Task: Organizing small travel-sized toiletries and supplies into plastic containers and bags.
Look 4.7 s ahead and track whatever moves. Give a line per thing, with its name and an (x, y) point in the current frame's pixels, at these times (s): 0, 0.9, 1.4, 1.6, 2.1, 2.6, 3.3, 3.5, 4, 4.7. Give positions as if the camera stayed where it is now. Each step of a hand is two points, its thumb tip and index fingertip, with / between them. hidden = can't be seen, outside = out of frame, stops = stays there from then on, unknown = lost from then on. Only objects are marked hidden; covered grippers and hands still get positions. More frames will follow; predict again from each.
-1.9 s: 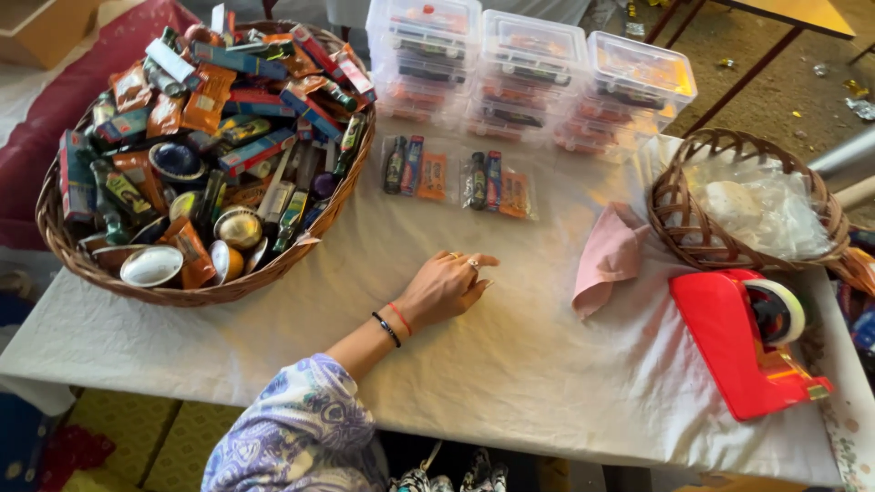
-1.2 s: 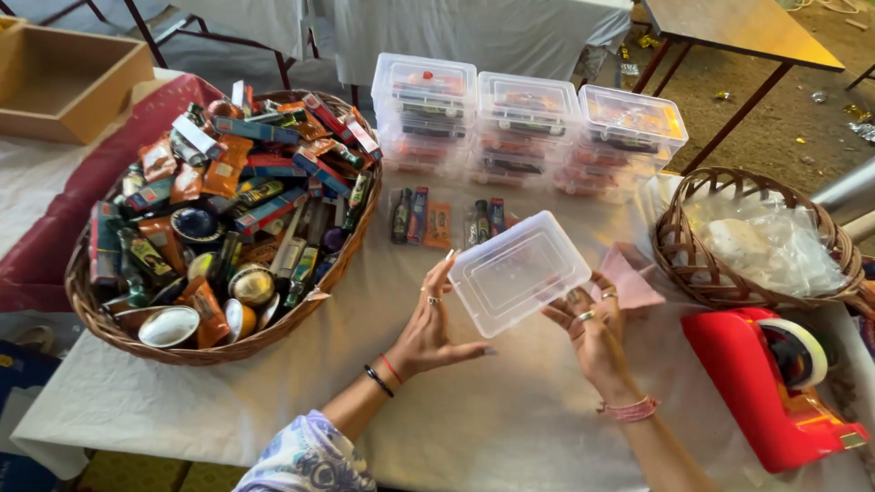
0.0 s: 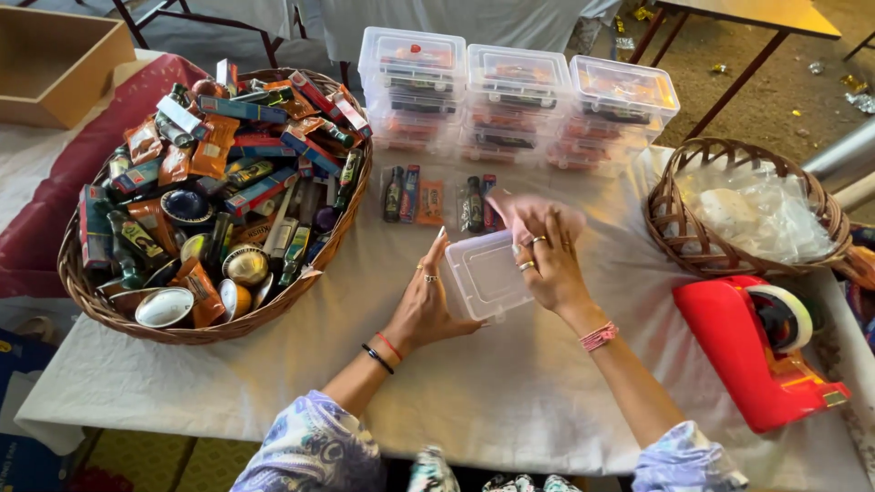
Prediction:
clear plastic hinged box: (492, 273) (489, 275) (528, 295) (528, 283) (527, 284) (523, 286) (509, 274) (509, 277) (518, 272) (518, 268)
pink cloth: (533, 216) (535, 252) (597, 229) (652, 236) (526, 291) (537, 283) (459, 227) (498, 206) (523, 261) (493, 301)
left hand: (483, 324)/(437, 237) (475, 308)/(438, 232) (500, 354)/(485, 252) (502, 355)/(469, 242) (495, 356)/(486, 265) (499, 362)/(473, 257) (494, 361)/(453, 251) (496, 364)/(459, 250) (499, 365)/(455, 247) (494, 357)/(456, 247)
right hand: (515, 257)/(516, 215) (533, 282)/(535, 263) (606, 254)/(610, 228) (678, 252)/(678, 240) (527, 295)/(522, 285) (559, 297)/(551, 284) (492, 257)/(479, 229) (510, 258)/(491, 232) (493, 310)/(478, 295) (505, 327)/(502, 320)

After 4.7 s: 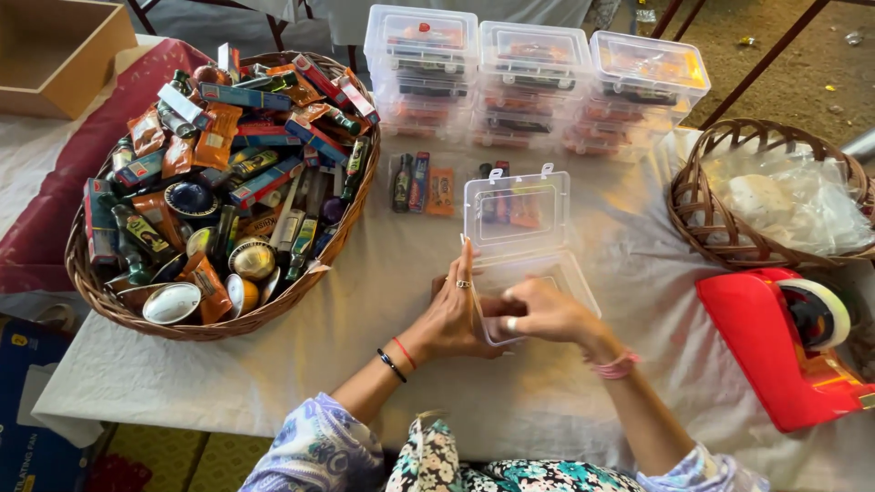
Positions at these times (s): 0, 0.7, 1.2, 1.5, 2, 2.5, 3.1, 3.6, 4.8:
clear plastic hinged box: (526, 262) (522, 277) (505, 285) (504, 283) (509, 282) (494, 256) (486, 243) (484, 242) (502, 247)
pink cloth: (499, 306) (620, 265) (642, 274) stops
clear bag of toiletries: (510, 197) (510, 197) (510, 197) (512, 191) (579, 174) (508, 268) (500, 268) (502, 268) (498, 286)
left hand: (503, 354)/(461, 241) (479, 312)/(455, 231) (456, 275)/(443, 226) (457, 277)/(446, 225) (458, 273)/(445, 227) (438, 259)/(415, 223) (480, 301)/(488, 255) (482, 302)/(492, 264) (474, 273)/(462, 229)
right hand: (514, 323)/(510, 315) (651, 240)/(653, 226) (521, 183)/(518, 148) (526, 204)/(519, 162) (603, 178)/(604, 158) (556, 252)/(563, 230) (525, 268)/(539, 248) (533, 293)/(517, 256) (534, 275)/(544, 239)

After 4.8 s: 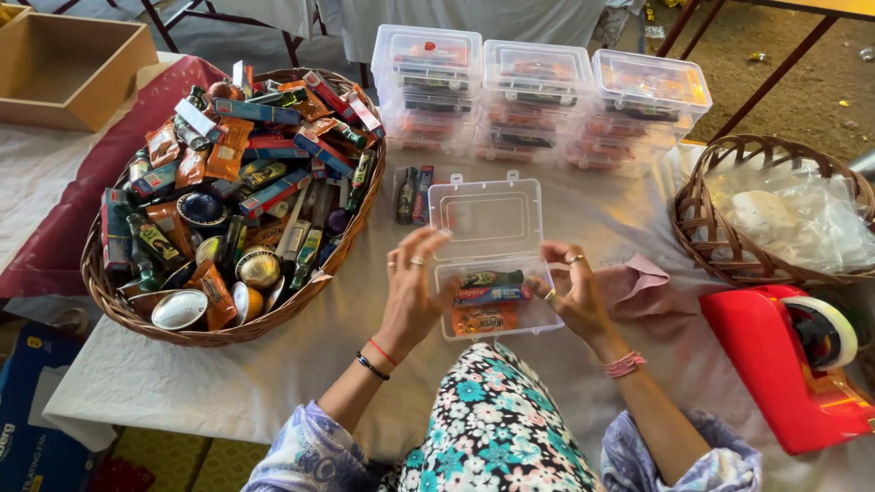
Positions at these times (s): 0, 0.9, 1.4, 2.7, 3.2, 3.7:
clear plastic hinged box: (492, 262) (499, 305) (484, 309) (502, 301) (496, 55) (422, 57)
clear bag of toiletries: (488, 301) (493, 301) (486, 311) (504, 301) (500, 56) (421, 61)
left hand: (465, 287)/(453, 244) (474, 307)/(459, 263) (468, 302)/(461, 260) (454, 293)/(445, 243) unknown
right hand: (526, 290)/(537, 254) (525, 294)/(538, 282) (516, 351)/(496, 284) (530, 321)/(516, 272) (522, 115)/(527, 24) (451, 97)/(434, 34)

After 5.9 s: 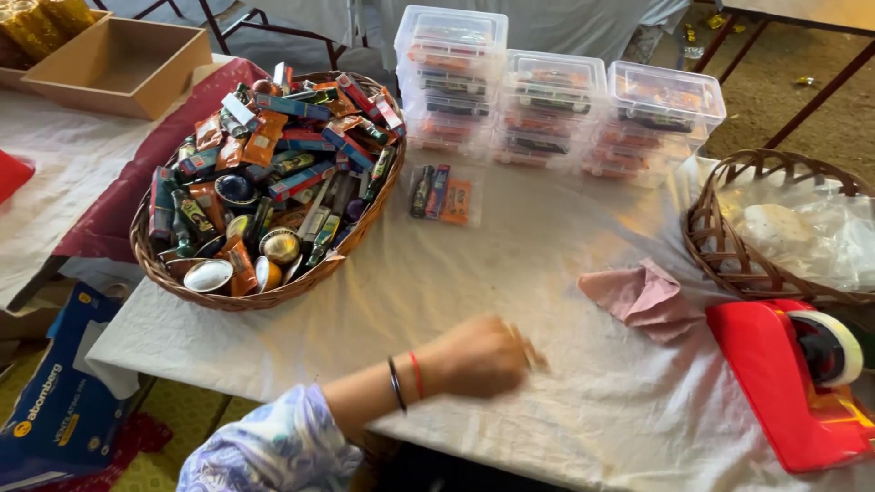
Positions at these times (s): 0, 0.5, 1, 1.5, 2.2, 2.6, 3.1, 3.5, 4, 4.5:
clear plastic hinged box: hidden hidden (773, 251) (506, 221) (518, 251) (526, 256) (534, 257) (527, 266) (529, 268) (496, 255)
pink cloth: (643, 298) (643, 298) (643, 298) (643, 298) (620, 284) (626, 291) (514, 257) (540, 234) (583, 224) (542, 246)
left hand: (514, 373)/(517, 372) (460, 240)/(456, 207) (456, 225)/(452, 203) (484, 268)/(459, 213) (492, 300)/(501, 253) (506, 312)/(475, 229) (501, 310)/(480, 234) (506, 316)/(483, 236) (506, 317)/(484, 237) (492, 282)/(461, 225)

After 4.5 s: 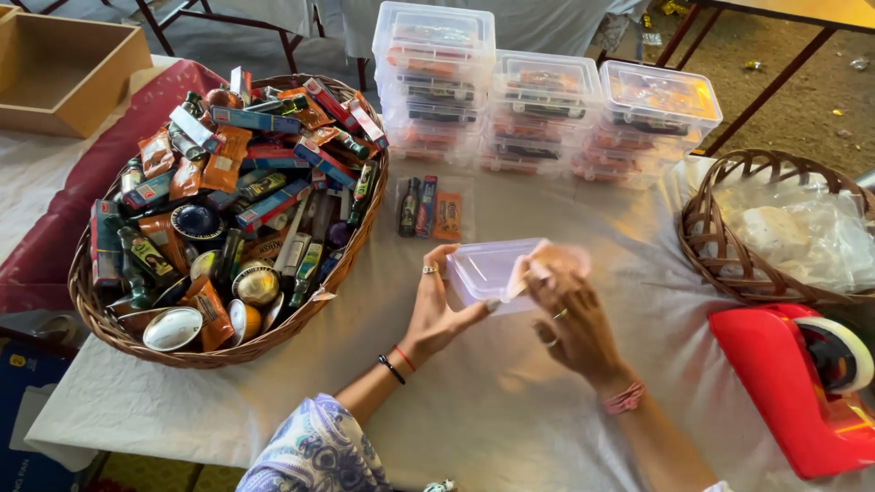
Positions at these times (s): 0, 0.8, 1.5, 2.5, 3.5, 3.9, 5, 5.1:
clear plastic hinged box: (498, 276) (502, 257) (504, 281) (555, 309) (540, 274) stops
pink cloth: (550, 267) (554, 279) (542, 270) (624, 240) (509, 302) (544, 289) (615, 267) (609, 269)
left hand: (496, 308)/(455, 244) (432, 264)/(451, 251) (480, 289)/(456, 252) (510, 389)/(507, 271) (508, 376)/(485, 263) (510, 373)/(491, 265) (515, 365)/(482, 262) (516, 370)/(486, 269)
right hand: (531, 318)/(528, 277) (550, 302)/(533, 286) (559, 295)/(561, 267) (624, 269)/(629, 249) (521, 329)/(503, 312) (543, 316)/(533, 288) (632, 267)/(642, 258) (626, 258)/(634, 251)

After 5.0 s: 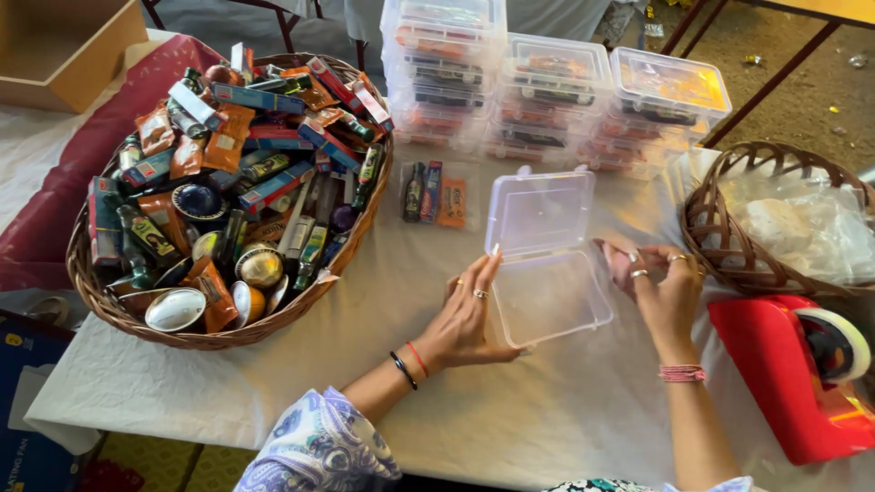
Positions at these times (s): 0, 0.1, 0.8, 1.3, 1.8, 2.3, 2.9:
clear plastic hinged box: (547, 257) (549, 262) (525, 252) (537, 264) (512, 247) (518, 240) (498, 236)
clear bag of toiletries: (436, 195) (436, 195) (436, 195) (452, 204) (623, 193) (522, 266) (508, 270)
left hand: (523, 356)/(492, 252) (524, 360)/(496, 259) (494, 357)/(447, 252) (491, 367)/(454, 253) (504, 333)/(456, 240) (500, 333)/(462, 238) (490, 332)/(457, 232)
right hand: (639, 260)/(649, 252) (633, 251)/(641, 245) (458, 177)/(458, 151) (466, 197)/(467, 182) (652, 194)/(661, 181) (564, 248)/(576, 232) (546, 252)/(556, 232)

